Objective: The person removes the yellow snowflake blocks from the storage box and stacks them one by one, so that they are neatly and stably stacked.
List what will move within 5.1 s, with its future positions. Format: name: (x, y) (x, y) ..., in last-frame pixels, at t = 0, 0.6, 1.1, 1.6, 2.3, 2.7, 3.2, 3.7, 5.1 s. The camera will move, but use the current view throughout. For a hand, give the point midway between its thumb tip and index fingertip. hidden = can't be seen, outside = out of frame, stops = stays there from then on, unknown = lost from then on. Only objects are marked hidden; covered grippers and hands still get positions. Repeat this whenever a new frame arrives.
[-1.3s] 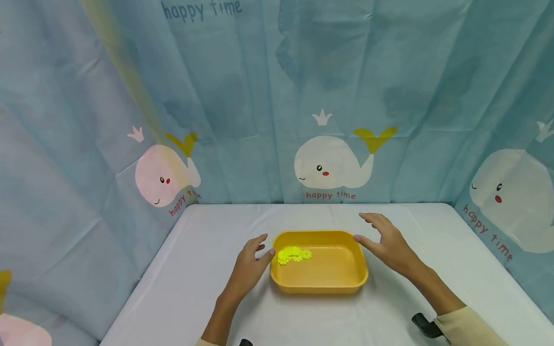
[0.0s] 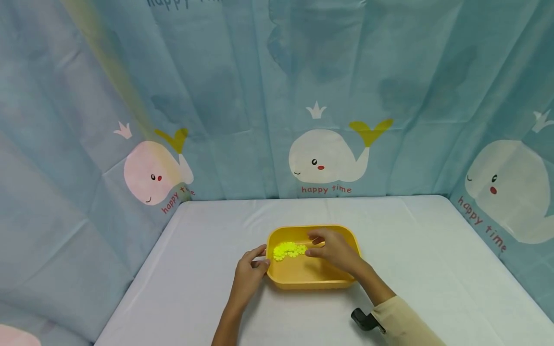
yellow snowflake block: (301, 249) (301, 249) (301, 249) (301, 253) (300, 254) (301, 254) (302, 251) (303, 252) (322, 244)
right hand: (302, 246) (297, 251) (297, 253) (297, 257) (296, 259) (297, 259) (296, 255) (297, 257) (315, 247)

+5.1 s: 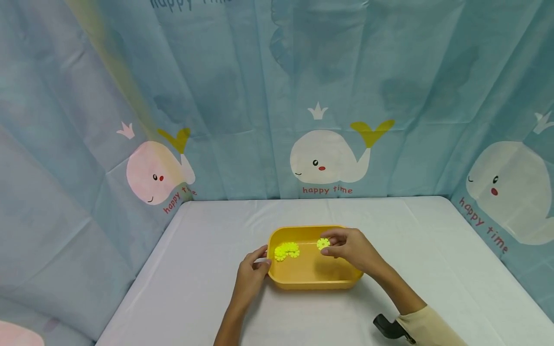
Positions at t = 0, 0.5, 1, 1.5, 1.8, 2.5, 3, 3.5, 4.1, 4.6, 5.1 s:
yellow snowflake block: (323, 244) (348, 242) (370, 243) (382, 247) (385, 251) (387, 254) stops
right hand: (316, 247) (344, 244) (367, 244) (380, 249) (385, 254) (387, 257) (388, 258) (387, 253) (367, 238) (343, 232) (320, 236)

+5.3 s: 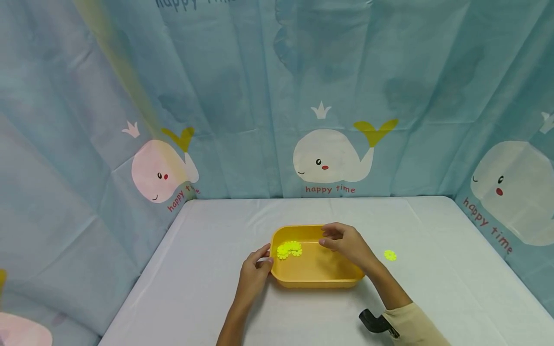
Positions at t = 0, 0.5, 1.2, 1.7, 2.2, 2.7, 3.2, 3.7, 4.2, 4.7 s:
right hand: (316, 237) (303, 243) (291, 249) (289, 250) (291, 253) (292, 256) (289, 255) stops

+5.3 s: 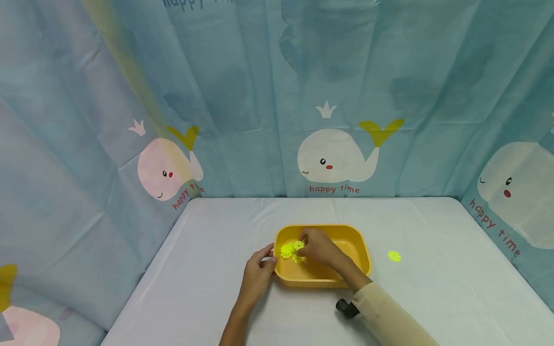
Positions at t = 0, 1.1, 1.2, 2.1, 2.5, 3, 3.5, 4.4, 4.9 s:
yellow snowflake block: (299, 245) (348, 236) (354, 237) (395, 246) (397, 251) (396, 255) stops
right hand: (293, 251) (343, 241) (349, 242) (390, 250) (395, 255) (393, 258) (392, 258) (387, 243) (364, 232)

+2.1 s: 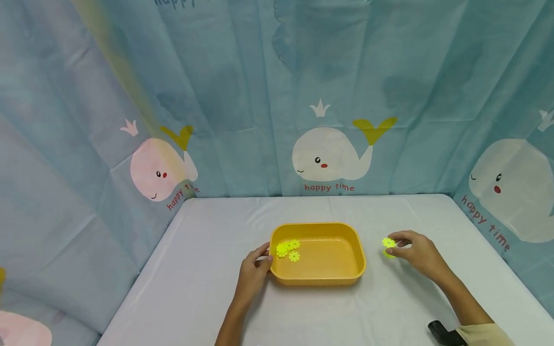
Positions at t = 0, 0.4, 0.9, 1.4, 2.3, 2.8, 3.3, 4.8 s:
right hand: (385, 247) (389, 252) (387, 255) (387, 255) (381, 241) (358, 229) (330, 233) (288, 259)

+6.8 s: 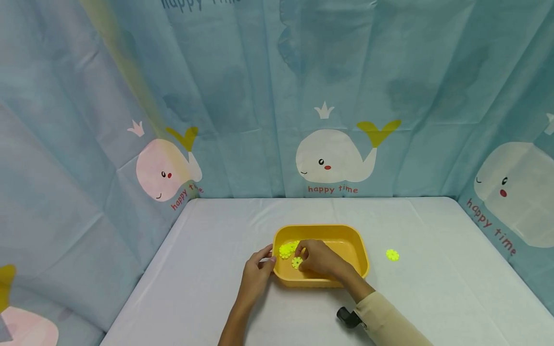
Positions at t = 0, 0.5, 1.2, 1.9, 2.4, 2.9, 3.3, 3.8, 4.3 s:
yellow snowflake block: (297, 262) (298, 260) (320, 245) (364, 237) (389, 241) (397, 249) (394, 252) stops
right hand: (292, 266) (295, 260) (320, 244) (364, 236) (391, 240) (401, 248) (398, 252) stops

